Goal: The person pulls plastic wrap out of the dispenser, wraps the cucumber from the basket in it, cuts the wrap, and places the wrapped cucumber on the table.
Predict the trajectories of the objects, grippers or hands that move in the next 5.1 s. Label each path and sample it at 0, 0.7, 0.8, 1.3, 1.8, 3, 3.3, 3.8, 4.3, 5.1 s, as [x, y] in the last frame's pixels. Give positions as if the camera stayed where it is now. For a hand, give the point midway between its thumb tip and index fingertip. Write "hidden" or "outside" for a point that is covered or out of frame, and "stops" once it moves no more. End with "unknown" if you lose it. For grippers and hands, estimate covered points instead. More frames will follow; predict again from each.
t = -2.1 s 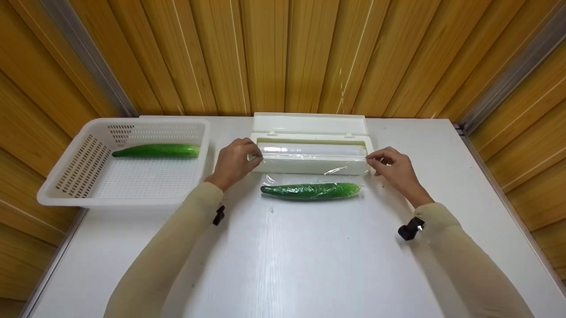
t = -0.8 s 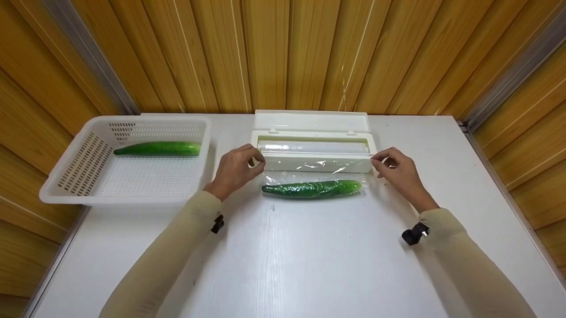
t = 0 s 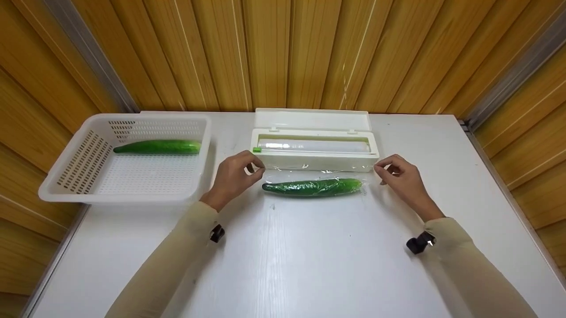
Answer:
left hand: [266, 171] [265, 182] [265, 184] [265, 193] [266, 200] [266, 193] [265, 199] [265, 195] [269, 189] [277, 183]
right hand: [380, 171] [382, 179] [383, 180] [381, 187] [381, 192] [381, 188] [377, 194] [371, 192] [368, 191] [361, 184]

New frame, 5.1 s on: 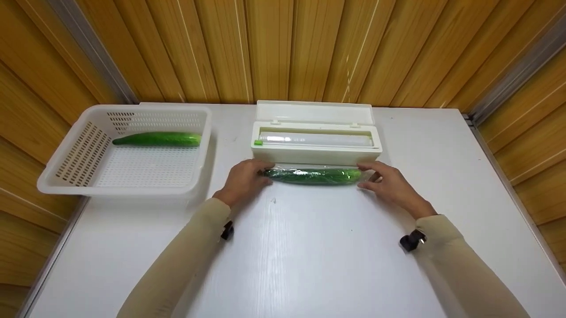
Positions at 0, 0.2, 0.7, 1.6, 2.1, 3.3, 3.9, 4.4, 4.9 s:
left hand: [278, 177] [277, 178] [277, 181] [276, 183] [276, 178] [277, 185] [275, 188] stops

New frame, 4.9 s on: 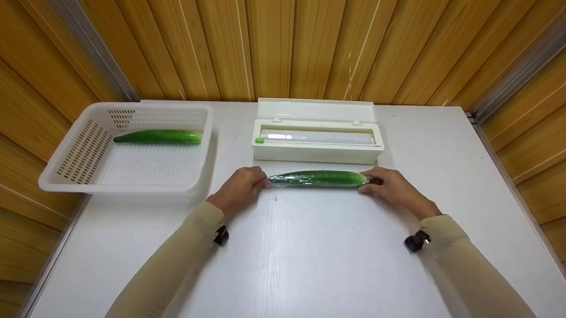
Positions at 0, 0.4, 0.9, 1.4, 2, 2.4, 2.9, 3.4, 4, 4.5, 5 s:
right hand: [364, 186] [364, 185] [367, 188] [372, 190] [361, 189] [364, 194] [366, 197] [371, 192] [370, 186] stops

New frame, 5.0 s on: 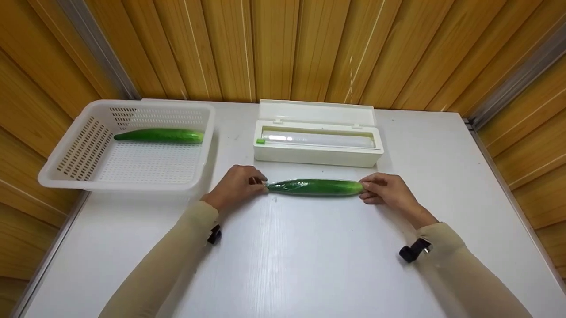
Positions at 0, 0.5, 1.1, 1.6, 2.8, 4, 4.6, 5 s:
green cucumber: [315, 187] [314, 188] [314, 185] [315, 186] [315, 187] [314, 188] [322, 186] [330, 186]
clear plastic wrap sheet: [315, 187] [314, 188] [314, 185] [315, 186] [315, 187] [314, 188] [322, 186] [330, 186]
left hand: [272, 189] [271, 190] [269, 188] [268, 189] [267, 190] [271, 189] [280, 182] [288, 186]
right hand: [366, 187] [366, 194] [369, 195] [369, 199] [370, 200] [367, 201] [372, 198] [377, 193]

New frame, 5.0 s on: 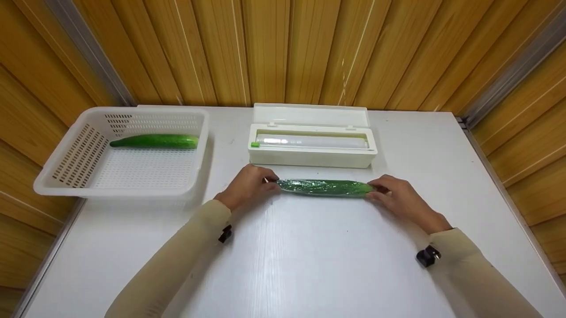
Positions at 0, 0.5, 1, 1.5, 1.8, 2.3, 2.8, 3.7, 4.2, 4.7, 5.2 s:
green cucumber: [325, 187] [338, 187] [354, 187] [374, 187] [387, 187] [405, 188] [416, 189] [418, 188] [414, 189] [411, 184] [413, 184]
clear plastic wrap sheet: [325, 187] [338, 187] [354, 187] [374, 187] [387, 187] [405, 188] [416, 189] [418, 188] [414, 189] [411, 184] [413, 184]
left hand: [283, 188] [301, 187] [318, 189] [337, 190] [350, 190] [367, 190] [375, 188] [378, 187] [376, 186] [350, 178] [302, 150]
right hand: [372, 194] [386, 191] [400, 191] [417, 188] [430, 187] [448, 189] [460, 191] [463, 193] [463, 194] [455, 186] [417, 163]

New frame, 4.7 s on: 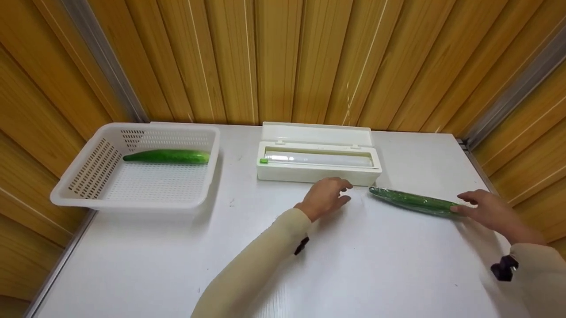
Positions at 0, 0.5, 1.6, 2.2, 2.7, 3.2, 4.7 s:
left hand: [355, 195] [309, 167] [279, 164] [278, 161] [277, 160] [280, 157] [276, 181]
right hand: [459, 206] [421, 182] [379, 165] [372, 166] [375, 163] [379, 163] [382, 183]

